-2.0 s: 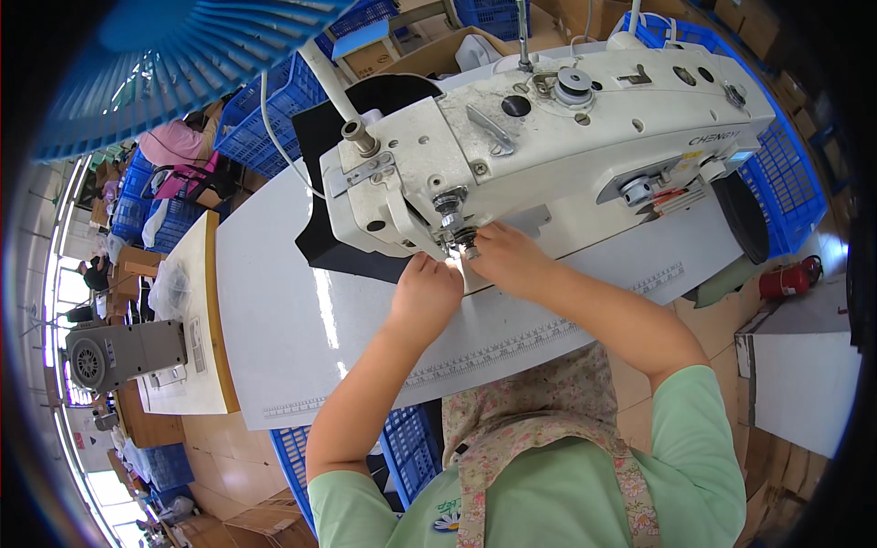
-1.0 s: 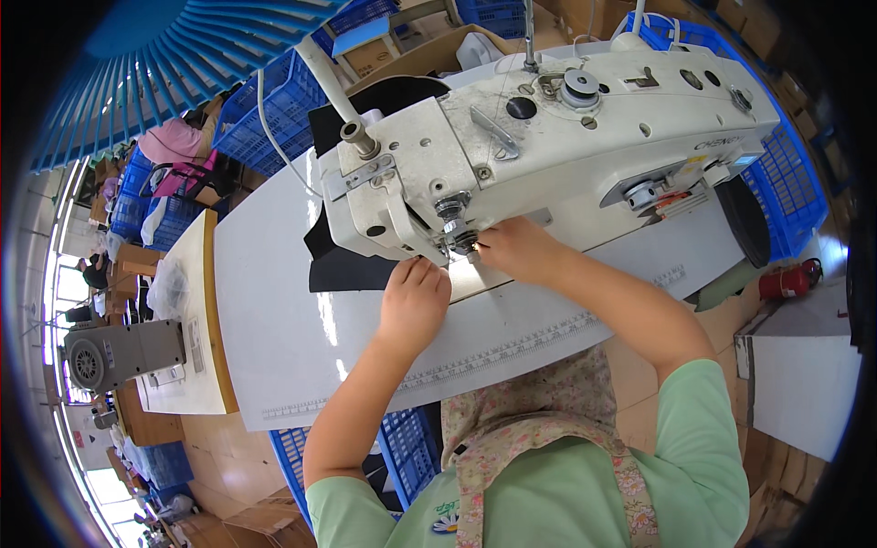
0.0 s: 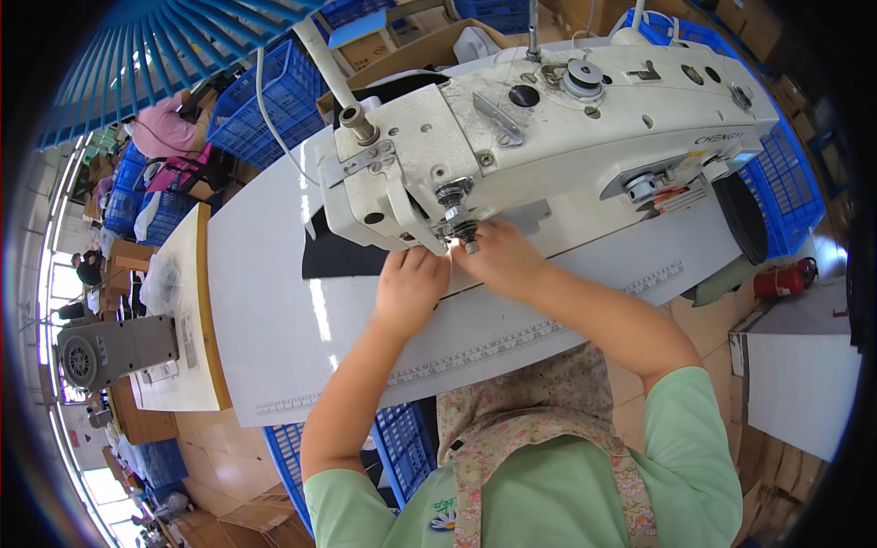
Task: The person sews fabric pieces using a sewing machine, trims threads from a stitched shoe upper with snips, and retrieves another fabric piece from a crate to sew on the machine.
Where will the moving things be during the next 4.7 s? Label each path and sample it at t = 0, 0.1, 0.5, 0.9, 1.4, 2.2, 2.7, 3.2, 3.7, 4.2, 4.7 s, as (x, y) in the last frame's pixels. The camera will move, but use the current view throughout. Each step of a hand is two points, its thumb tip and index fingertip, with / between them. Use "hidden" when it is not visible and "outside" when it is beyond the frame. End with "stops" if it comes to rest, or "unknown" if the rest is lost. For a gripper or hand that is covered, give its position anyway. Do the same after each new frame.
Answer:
black fabric shoe upper piece: (343, 252) (339, 245) (333, 260) (350, 275) (351, 272) (360, 278) (359, 274) (348, 265) (365, 266) stops
left hand: (436, 270)/(437, 265) (433, 271)/(434, 261) (410, 273)/(418, 256) (432, 286)/(429, 283) (432, 282)/(438, 270) (440, 286)/(446, 274) (446, 279)/(445, 266) (421, 280)/(425, 252) (436, 292)/(436, 282) (435, 290)/(438, 275) (441, 282)/(438, 273)
right hand: (470, 261)/(471, 256) (474, 258)/(473, 252) (493, 237)/(488, 231) (493, 258)/(490, 253) (491, 255)/(487, 250) (483, 259)/(486, 258) (474, 261)/(478, 258) (492, 241)/(489, 233) (490, 263)/(489, 259) (486, 260)/(483, 257) (477, 255)/(479, 254)

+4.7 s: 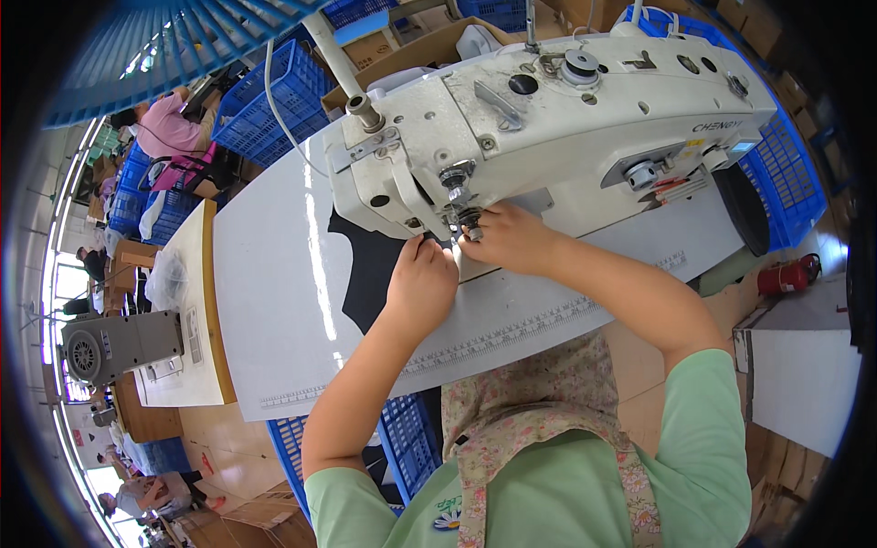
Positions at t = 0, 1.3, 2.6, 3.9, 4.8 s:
black fabric shoe upper piece: (374, 258) (376, 248) (390, 254) (423, 239) (426, 238)
right hand: (481, 246)/(483, 245) (496, 252)/(490, 244) (475, 246)/(480, 244) (492, 266)/(487, 254) (476, 257)/(474, 246)

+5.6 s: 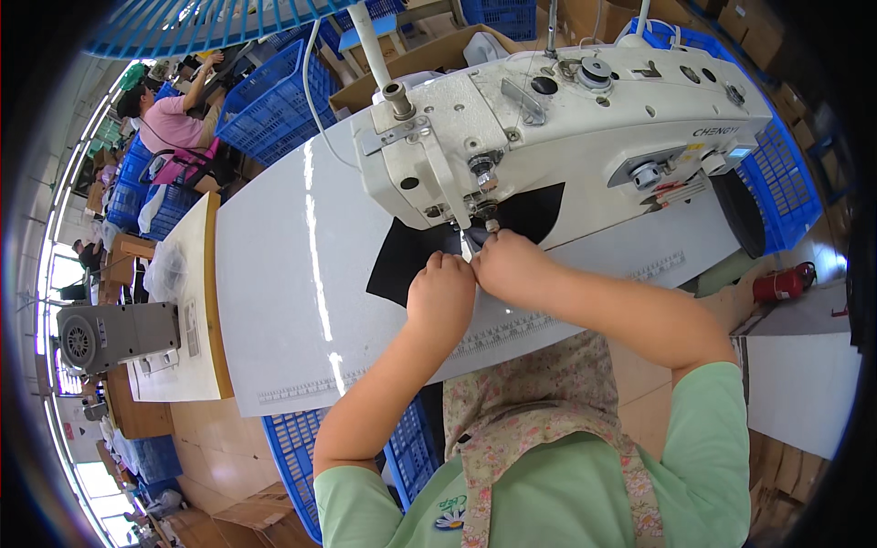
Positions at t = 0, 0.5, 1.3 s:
right hand: (494, 271)/(495, 268) (495, 263)/(495, 257) (501, 258)/(492, 242)

